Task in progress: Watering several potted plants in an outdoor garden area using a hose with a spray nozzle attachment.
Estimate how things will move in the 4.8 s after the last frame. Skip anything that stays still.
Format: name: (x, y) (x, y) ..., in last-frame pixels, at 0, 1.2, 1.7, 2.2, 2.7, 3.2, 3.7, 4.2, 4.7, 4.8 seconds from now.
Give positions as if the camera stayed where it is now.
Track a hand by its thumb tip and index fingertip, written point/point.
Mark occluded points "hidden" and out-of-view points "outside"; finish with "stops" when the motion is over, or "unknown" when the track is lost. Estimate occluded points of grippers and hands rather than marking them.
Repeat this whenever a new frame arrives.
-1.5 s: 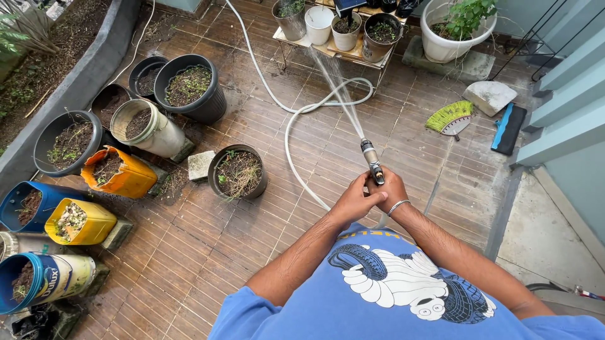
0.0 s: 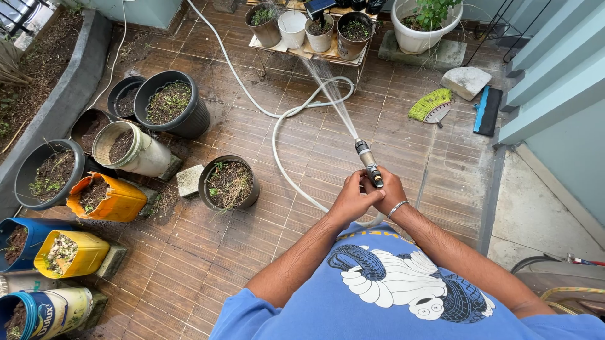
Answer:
metal and black spray nozzle: (369, 162) (403, 167) (396, 169) (386, 176) (411, 181) (410, 182) (384, 187) (365, 186) (351, 163) (349, 159)
white garden hose: (275, 146) (243, 153) (250, 149) (258, 148) (256, 148) (251, 147) (252, 146) (259, 134) (251, 121) (248, 119)
left hand: (384, 194)/(367, 172) (396, 211)/(388, 178) (395, 211)/(384, 182) (388, 207)/(374, 181) (390, 208)/(377, 184) (389, 205)/(375, 182) (390, 205)/(377, 181) (377, 199)/(364, 177) (355, 182)/(340, 160) (351, 179)/(336, 158)
right hand: (363, 181)/(366, 178) (388, 179)/(394, 187) (385, 184)/(388, 189) (376, 191)/(386, 198) (398, 194)/(403, 204) (398, 195)/(405, 202) (381, 204)/(386, 209) (372, 202)/(376, 202) (351, 181)/(356, 179) (348, 178)/(351, 176)

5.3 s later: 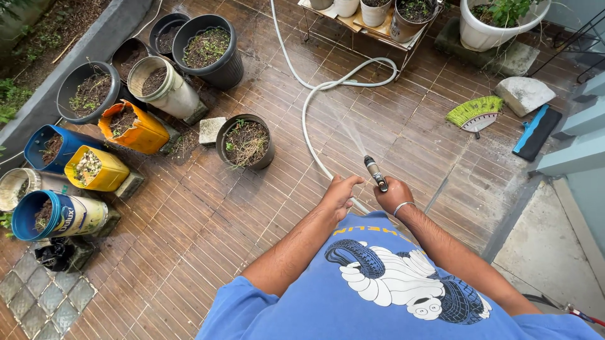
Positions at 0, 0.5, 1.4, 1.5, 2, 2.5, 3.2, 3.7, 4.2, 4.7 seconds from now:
metal and black spray nozzle: (375, 173) (361, 172) (351, 169) (350, 168) (372, 154) (384, 173) (420, 189) (459, 199) (456, 201) (419, 217)
white garden hose: (304, 115) (301, 111) (297, 105) (297, 105) (311, 100) (302, 96) (304, 89) (288, 85) (314, 93) (344, 144)
left hand: (362, 181)/(338, 175) (360, 176)/(353, 177) (378, 187)/(371, 178) (376, 185)/(368, 175) (366, 193)/(347, 176) (366, 198)/(349, 180) (372, 208)/(355, 188) (366, 219)/(351, 199) (364, 227)/(351, 208) (380, 267)/(364, 253)
right hand: (376, 188)/(384, 190) (364, 187)/(375, 188) (360, 191)/(363, 186) (359, 189)/(362, 184) (368, 171)/(375, 175) (382, 189)/(389, 189) (408, 205)/(414, 213) (434, 204)/(433, 209) (432, 206)/(432, 212) (419, 235)/(426, 237)

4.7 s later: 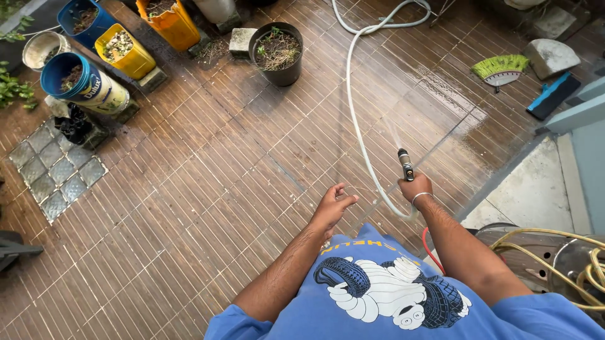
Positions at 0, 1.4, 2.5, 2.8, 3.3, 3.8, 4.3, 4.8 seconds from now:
metal and black spray nozzle: (406, 163) (277, 182) (281, 197) (274, 193) (261, 189) (265, 190) (251, 178) (236, 171)
white garden hose: (349, 74) (270, 75) (288, 48) (294, 39) (286, 30) (294, 27) (291, 19) outside
left hand: (357, 198)/(344, 185) (269, 189)/(262, 193) (294, 189)/(284, 191) (294, 182)/(283, 184) (294, 169)/(270, 173) (295, 167)/(277, 172) (293, 162)/(268, 169) (275, 146)/(262, 149)
right hand: (400, 180)/(407, 184) (294, 178)/(292, 173) (292, 186)/(286, 181) (289, 183)/(282, 179) (280, 178)/(270, 175) (284, 181)/(274, 177) (272, 170)/(263, 168) (258, 170)/(255, 162)

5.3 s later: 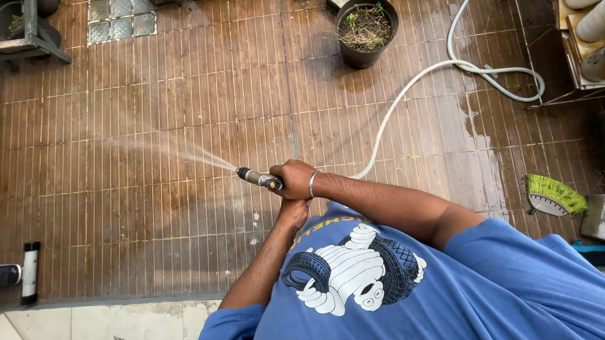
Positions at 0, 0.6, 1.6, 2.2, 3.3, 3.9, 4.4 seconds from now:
metal and black spray nozzle: (258, 178) (285, 161) (283, 167) (282, 170) (285, 173) (287, 164) (289, 170)
white garden hose: (425, 72) (446, 113) (443, 117) (441, 117) (438, 114) (438, 113) (443, 113)
left hand: (313, 184)/(310, 173) (306, 185)/(301, 162) (315, 179)/(295, 160) (316, 180)/(286, 158) (319, 181)/(285, 158) (318, 179)/(293, 161) (321, 183)/(287, 159)
right hand: (272, 190)/(277, 182) (300, 176)/(300, 166) (299, 179)/(289, 163) (298, 181)/(294, 170) (299, 185)/(296, 177) (302, 175)/(298, 164) (302, 179)/(301, 169)

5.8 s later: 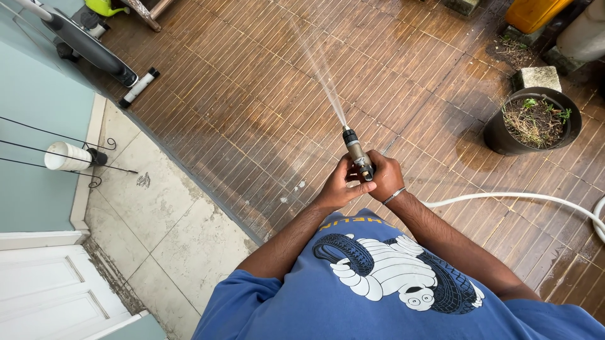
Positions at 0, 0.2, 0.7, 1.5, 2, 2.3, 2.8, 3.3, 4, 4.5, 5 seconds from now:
metal and black spray nozzle: (357, 154) (354, 156) (346, 153) (346, 160) (350, 161) (348, 161) (357, 158) (395, 160) (447, 165) (479, 173) (457, 165)
white garden hose: (539, 197) (537, 196) (531, 195) (532, 198) (533, 202) (530, 202) (566, 195) (573, 200) outside outside outside
left hand: (372, 187)/(362, 155) (372, 188)/(359, 155) (367, 185)/(352, 154) (368, 189)/(350, 150) (368, 188)/(361, 169) (366, 189)/(361, 170) (371, 191)/(371, 165) (388, 188)/(393, 177) (418, 189)/(418, 173) (427, 183)/(425, 167) (430, 182)/(427, 164)
right hand: (361, 170)/(364, 162) (359, 173)/(361, 161) (352, 169)/(353, 157) (351, 177)/(352, 167) (352, 179)/(358, 171) (353, 180)/(358, 172) (360, 179)/(365, 169) (383, 175)/(391, 178) (435, 178)/(442, 184) (462, 183)/(469, 192) (445, 178)/(453, 185)

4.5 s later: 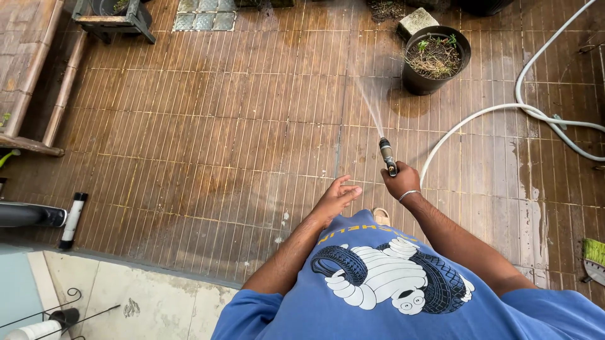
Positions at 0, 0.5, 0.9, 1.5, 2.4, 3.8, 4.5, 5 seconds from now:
metal and black spray nozzle: (389, 157) (369, 161) (370, 161) (377, 157) (377, 150) (390, 135) (400, 151) (372, 208)
white garden hose: (487, 110) (480, 116) (488, 121) (512, 113) (522, 109) (528, 116) (487, 113) (473, 120)
left hand: (357, 190)/(349, 177) (359, 189)/(349, 174) (360, 188)/(348, 175) (377, 180)/(361, 169) (384, 180)/(366, 172) (385, 185)/(369, 176) (390, 187)/(374, 178) (345, 204)/(349, 213)
right hand: (383, 171)/(393, 174) (368, 177)/(378, 178) (370, 176)/(380, 177) (380, 170)/(389, 169) (381, 165)/(391, 163) (390, 151)/(398, 150) (401, 167)/(407, 166) (386, 218)/(387, 211)

